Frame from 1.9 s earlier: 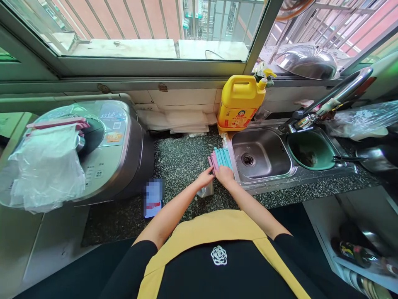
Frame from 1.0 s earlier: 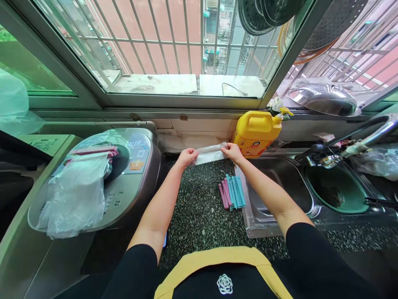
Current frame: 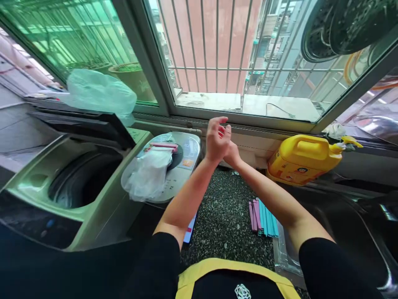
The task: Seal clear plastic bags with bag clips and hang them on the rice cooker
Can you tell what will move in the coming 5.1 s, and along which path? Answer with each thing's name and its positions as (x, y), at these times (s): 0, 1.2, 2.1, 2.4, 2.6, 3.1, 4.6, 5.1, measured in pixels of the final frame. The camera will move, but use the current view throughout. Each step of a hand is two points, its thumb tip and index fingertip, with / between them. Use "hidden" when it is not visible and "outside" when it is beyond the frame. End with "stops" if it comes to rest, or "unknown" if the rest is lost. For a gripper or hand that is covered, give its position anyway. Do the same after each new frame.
clear plastic bag: (149, 173) (193, 202) (236, 243) (237, 245) (238, 245) (236, 244) (236, 248) (234, 239)
pink bag clip: (163, 145) (208, 171) (243, 231) (244, 233) (242, 232) (263, 242) (249, 233) (251, 213)
left hand: (226, 126)/(224, 119) (188, 158)/(192, 164) (231, 211)/(231, 223) (231, 212)/(231, 226) (231, 211)/(232, 226) (227, 206)/(229, 217) (246, 221)/(239, 228) (244, 223)/(250, 215)
right hand: (218, 145)/(216, 144) (224, 180)/(221, 176) (255, 246)/(250, 236) (252, 245)/(252, 237) (251, 242)/(249, 238) (273, 250)/(267, 240) (252, 244)/(251, 242) (250, 222)/(252, 220)

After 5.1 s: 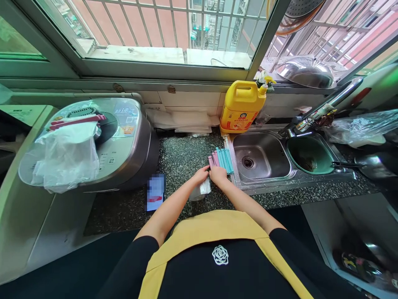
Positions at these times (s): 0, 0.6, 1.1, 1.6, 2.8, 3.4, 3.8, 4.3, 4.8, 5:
clear plastic bag: (201, 189) (201, 188) (203, 185) (205, 149) hidden hidden hidden (192, 122) stops
clear plastic bag: (67, 156) (67, 156) (67, 156) (67, 156) (67, 156) (74, 157) (81, 154) (196, 180) (208, 177) (208, 177)
pink bag clip: (76, 121) (76, 121) (76, 121) (76, 121) (76, 121) (73, 121) (92, 120) (198, 160) (206, 164) (207, 164)
left hand: (207, 173)/(211, 166) (206, 173)/(211, 164) (203, 168)/(207, 161) (201, 153)/(198, 154) (169, 88)/(162, 76) (42, 126)/(51, 132) (50, 113)/(74, 126) (191, 150)/(190, 163) (194, 154)/(201, 161) (195, 159)/(202, 162)
right hand: (211, 171)/(213, 169) (215, 168)/(217, 168) (208, 169)/(208, 175) (220, 132)/(221, 134) (176, 100)/(175, 97) (97, 118)/(101, 119) (120, 119)/(124, 120) (205, 165)/(201, 159) (214, 168)/(209, 166) (214, 169)/(210, 166)

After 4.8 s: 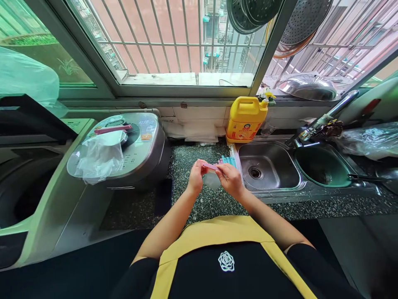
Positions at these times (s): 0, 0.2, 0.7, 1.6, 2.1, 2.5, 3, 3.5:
clear plastic bag: (211, 179) (211, 179) (203, 194) (200, 198) (202, 198) (202, 199) (203, 195) (180, 208)
pink bag clip: (210, 167) (211, 167) (200, 178) (202, 181) (208, 186) (205, 184) (213, 187) (220, 170)
left hand: (200, 158)/(205, 165) (200, 162)/(207, 165) (200, 176)/(203, 180) (203, 185)/(203, 182) (204, 182)/(205, 186) (205, 186)/(205, 184) (205, 182)/(206, 185) (179, 196)/(170, 191)
right hand: (217, 171)/(213, 169) (216, 171)/(214, 169) (207, 179)/(206, 177) (210, 186)/(208, 183) (211, 189)/(208, 185) (212, 188)/(209, 186) (211, 188)/(212, 189) (213, 173)/(218, 168)

